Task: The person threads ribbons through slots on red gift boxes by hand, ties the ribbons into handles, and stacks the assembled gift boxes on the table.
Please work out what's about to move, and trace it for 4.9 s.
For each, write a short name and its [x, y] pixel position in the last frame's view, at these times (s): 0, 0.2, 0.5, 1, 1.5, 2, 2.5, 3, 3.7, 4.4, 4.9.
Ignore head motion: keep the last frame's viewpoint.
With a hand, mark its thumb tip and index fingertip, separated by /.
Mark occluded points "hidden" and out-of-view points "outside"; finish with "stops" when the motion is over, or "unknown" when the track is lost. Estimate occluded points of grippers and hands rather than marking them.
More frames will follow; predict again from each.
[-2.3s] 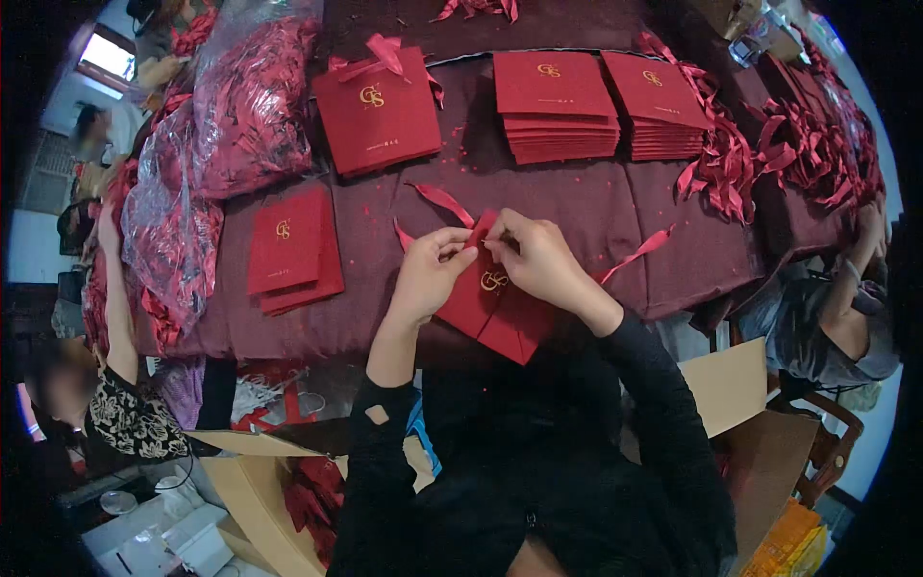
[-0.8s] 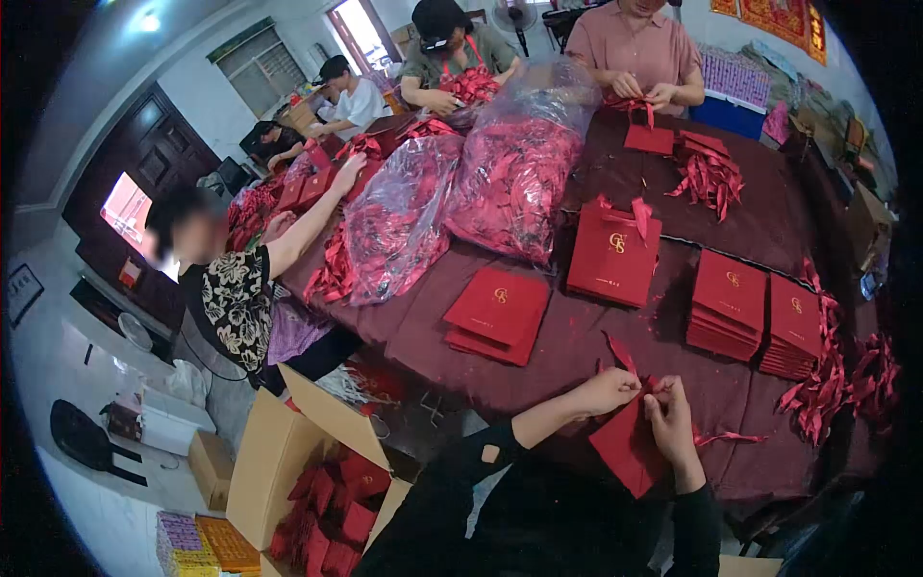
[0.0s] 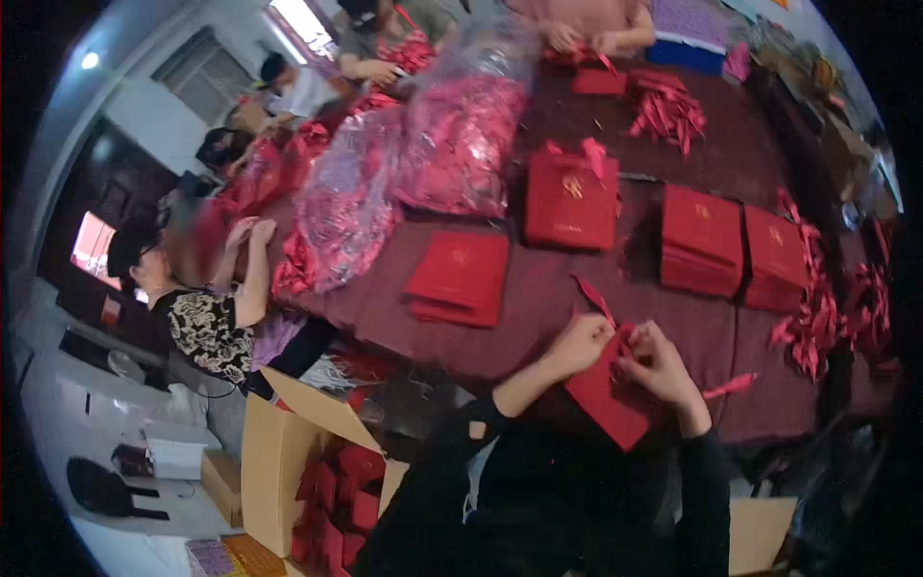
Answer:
red satin ribbon: [678, 387] [675, 385] [678, 386] [632, 350] [607, 315] [621, 334] [639, 378] [640, 370] [615, 361] stops
red satin ribbon: [594, 299] [597, 297] [597, 297] [579, 341] [574, 340] [573, 330] [569, 327] [569, 325] [571, 326] [573, 336] [575, 336]
left hand: [609, 330]/[607, 331] [609, 330]/[608, 335] [607, 329]/[606, 336] [580, 280]/[580, 290] [580, 276]/[581, 275] [592, 382]/[583, 354] [593, 376]/[576, 359] [578, 361]/[576, 356] [579, 364]/[577, 362] [570, 384]/[585, 376] [554, 349]/[558, 344]
right hand: [621, 364]/[633, 343] [619, 361]/[632, 343] [621, 359]/[631, 345] [622, 356]/[628, 343] [617, 346]/[625, 338] [619, 355]/[628, 331] [667, 453]/[673, 458] [629, 408]/[631, 405] [589, 378]/[596, 373] [589, 389]/[601, 388] [589, 391]/[607, 387]

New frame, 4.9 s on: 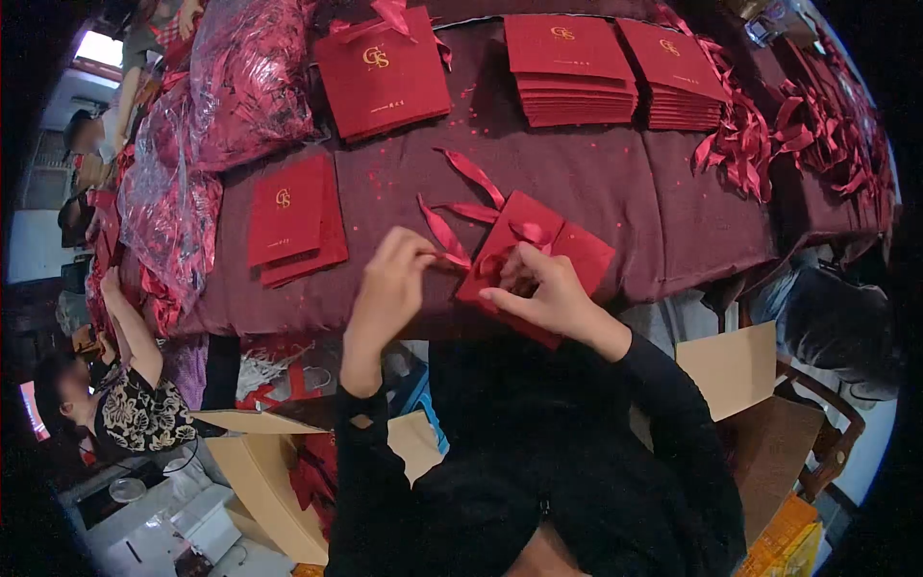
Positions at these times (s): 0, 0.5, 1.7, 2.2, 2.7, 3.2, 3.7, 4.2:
red paper gift bag with gold logo: [535, 267] [536, 267] [541, 265] [505, 197] [383, 70] stops
red satin ribbon: [512, 242] [501, 250] [511, 240] [490, 181] [380, 21] stops
red satin ribbon: [443, 232] [444, 232] [490, 176] [393, 206] hidden hidden hidden hidden
red paper gift bag with gold logo: [284, 213] [284, 213] [284, 213] [284, 213] [284, 213] [284, 213] [284, 213] [304, 233]
left hand: [423, 259]/[426, 250] [359, 247]/[362, 235] [481, 177]/[481, 172] [194, 176]/[224, 125] [345, 67]/[324, 62] [339, 69]/[321, 66] [331, 77]/[306, 78] [350, 233]/[309, 225]
right hand: [488, 293]/[510, 277] [495, 300]/[507, 285] [508, 278]/[492, 235] [563, 195]/[544, 163] [426, 39]/[437, 22] [417, 51]/[440, 18] [414, 58]/[450, 24] [359, 204]/[364, 196]

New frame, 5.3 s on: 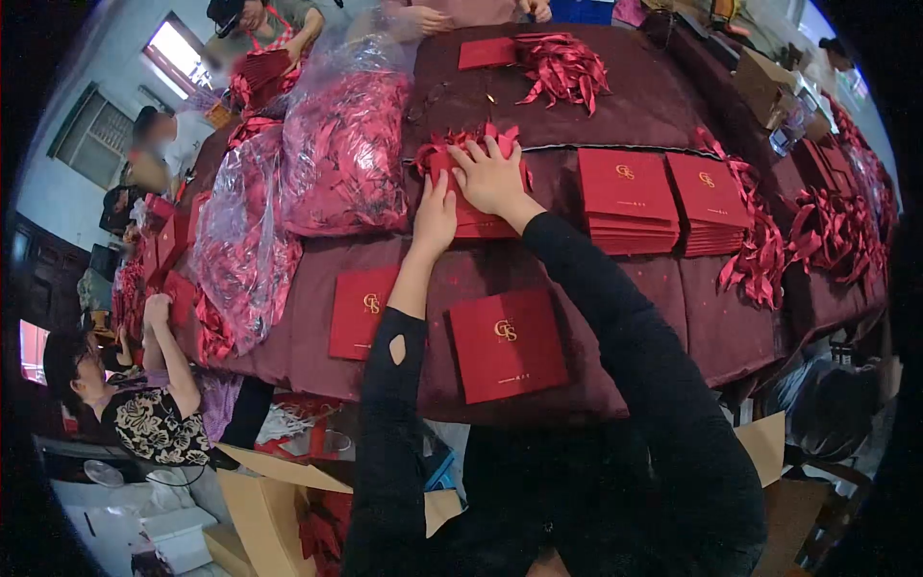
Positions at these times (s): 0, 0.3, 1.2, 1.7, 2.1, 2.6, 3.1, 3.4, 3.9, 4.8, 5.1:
red paper gift bag with gold logo: [506, 343] [506, 343] [506, 343] [506, 343] [506, 343] [508, 343] [503, 344] [506, 352] [543, 370] [551, 379] [558, 377]
red satin ribbon: hidden hidden hidden hidden hidden hidden [781, 227] [843, 208] [661, 457] hidden hidden
left hand: [452, 190]/[439, 168] [500, 241]/[468, 171] [508, 234]/[470, 178] [519, 236]/[476, 179] [515, 243]/[470, 178] [542, 320]/[527, 282] [552, 349]/[515, 290] [532, 324]/[511, 300] [537, 332]/[534, 317] [540, 337]/[544, 337] [543, 337]/[548, 337]
right hand: [457, 170]/[454, 145] [455, 165]/[456, 140] [459, 175]/[461, 139] [454, 177]/[473, 155] [452, 173]/[459, 126] [716, 298]/[715, 280] [795, 224]/[790, 217] unknown

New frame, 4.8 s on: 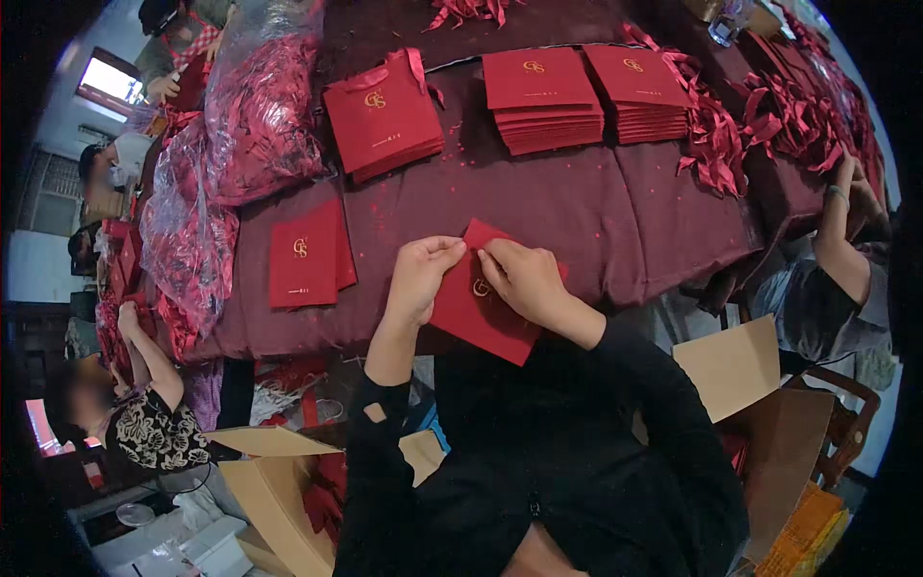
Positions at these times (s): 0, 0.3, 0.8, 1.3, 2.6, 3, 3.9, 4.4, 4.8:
red paper gift bag with gold logo: [493, 293] [501, 290] [504, 289] [513, 293] [513, 271] [512, 272] [520, 263] [521, 265] [515, 270]
red satin ribbon: hidden hidden hidden [482, 255] [530, 269] [520, 255] [503, 245] [510, 248] [502, 252]
left hand: [460, 245]/[467, 245] [464, 245]/[471, 245] [462, 248]/[472, 239] [439, 236]/[444, 241] [476, 282]/[445, 262] [459, 282]/[447, 274] [455, 288]/[452, 278] [454, 292]/[461, 279] [441, 288]/[443, 285]
right hand: [482, 257]/[492, 259] [481, 259]/[493, 262] [484, 259]/[493, 257] [497, 270]/[511, 270] [577, 344]/[573, 351] [551, 309]/[539, 312] [473, 285]/[478, 276] [477, 292]/[480, 283] [479, 311]/[492, 292]

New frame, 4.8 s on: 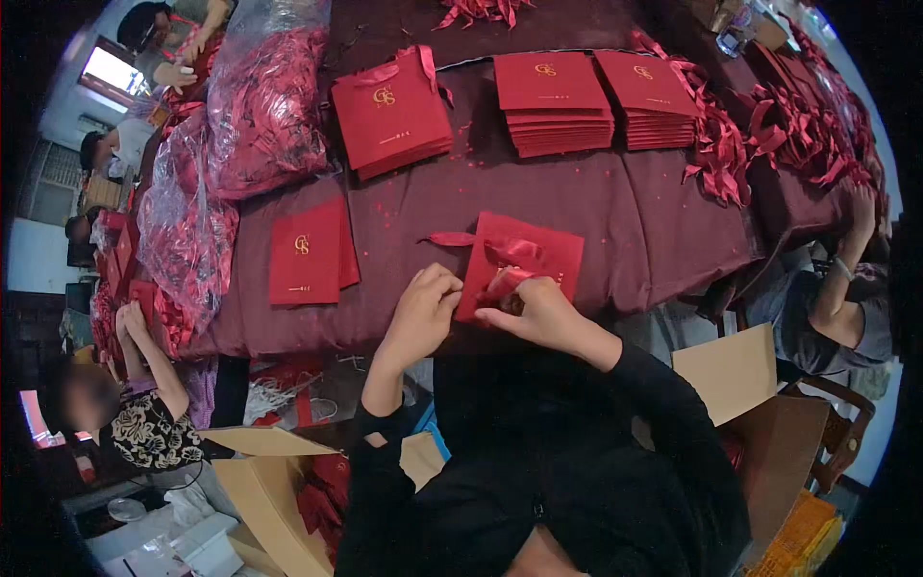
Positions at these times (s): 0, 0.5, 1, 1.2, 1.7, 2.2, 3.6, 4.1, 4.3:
red paper gift bag with gold logo: [521, 273] [521, 274] [520, 278] [522, 279] [526, 284] [553, 228] [527, 270] stops
red satin ribbon: [511, 255] [472, 276] [486, 261] [484, 272] [479, 270] [488, 175] [462, 202] stops
red satin ribbon: hidden hidden hidden hidden hidden hidden [641, 321] [565, 299] [564, 303]
left hand: [449, 290]/[450, 286] [383, 283]/[384, 281] [449, 258]/[453, 231] [456, 253]/[462, 237] [407, 239]/[411, 217] [518, 273]/[512, 251] [501, 240]/[498, 226] [491, 238]/[496, 229] [492, 239]/[499, 227]
right hand: [486, 313]/[499, 295] [511, 291]/[492, 260] [510, 288]/[478, 269] [510, 280]/[483, 265] [488, 339]/[493, 270] [580, 174]/[591, 158] [613, 239]/[602, 224] [516, 237]/[521, 232] [515, 238]/[518, 231]

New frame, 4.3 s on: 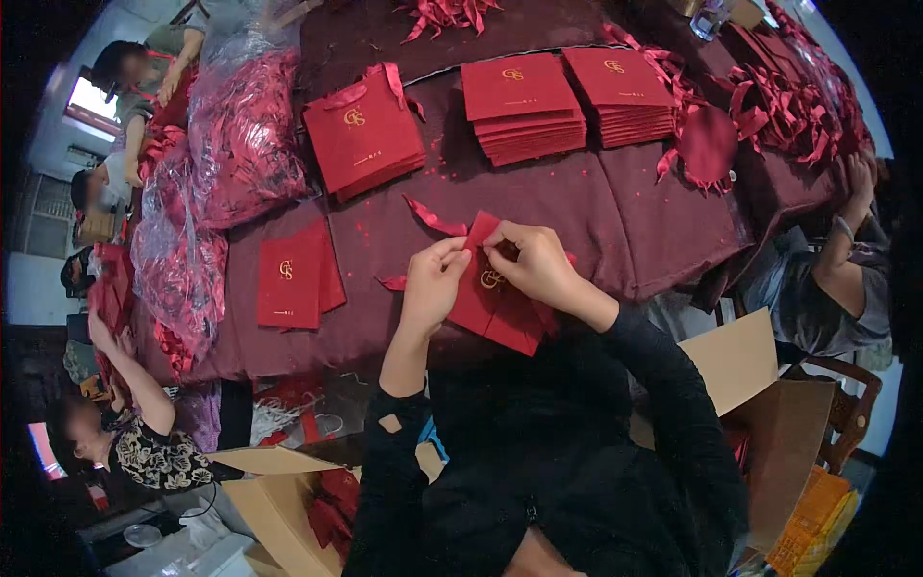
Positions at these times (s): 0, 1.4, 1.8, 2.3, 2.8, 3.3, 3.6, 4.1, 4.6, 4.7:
red paper gift bag with gold logo: [500, 284] [512, 291] [513, 290] [511, 290] [505, 277] [508, 275] [507, 275] [509, 272] [521, 268] [523, 270]
red satin ribbon: [434, 219] [414, 233] [425, 291] [431, 293] [415, 260] [417, 260] [417, 259] [415, 270] [425, 274] [429, 276]
red satin ribbon: [545, 310] [543, 299] [505, 284] [468, 252] [525, 288] [507, 290] [505, 276] [500, 252] stops
left hand: [468, 252]/[475, 239] [466, 246]/[467, 252] [392, 215]/[400, 224] [400, 252]/[375, 234] [470, 295]/[445, 277] [451, 294]/[442, 285] [449, 291]/[440, 282] [455, 297]/[448, 287] [458, 296]/[453, 286] [460, 298]/[455, 290]
right hand: [491, 250]/[493, 243] [485, 259]/[492, 245] [484, 273]/[490, 255] [482, 274]/[487, 258] [560, 310]/[547, 278] [542, 347]/[544, 353] [538, 317]/[536, 310] [479, 297]/[483, 287] [476, 295]/[488, 287] [477, 298]/[491, 289]

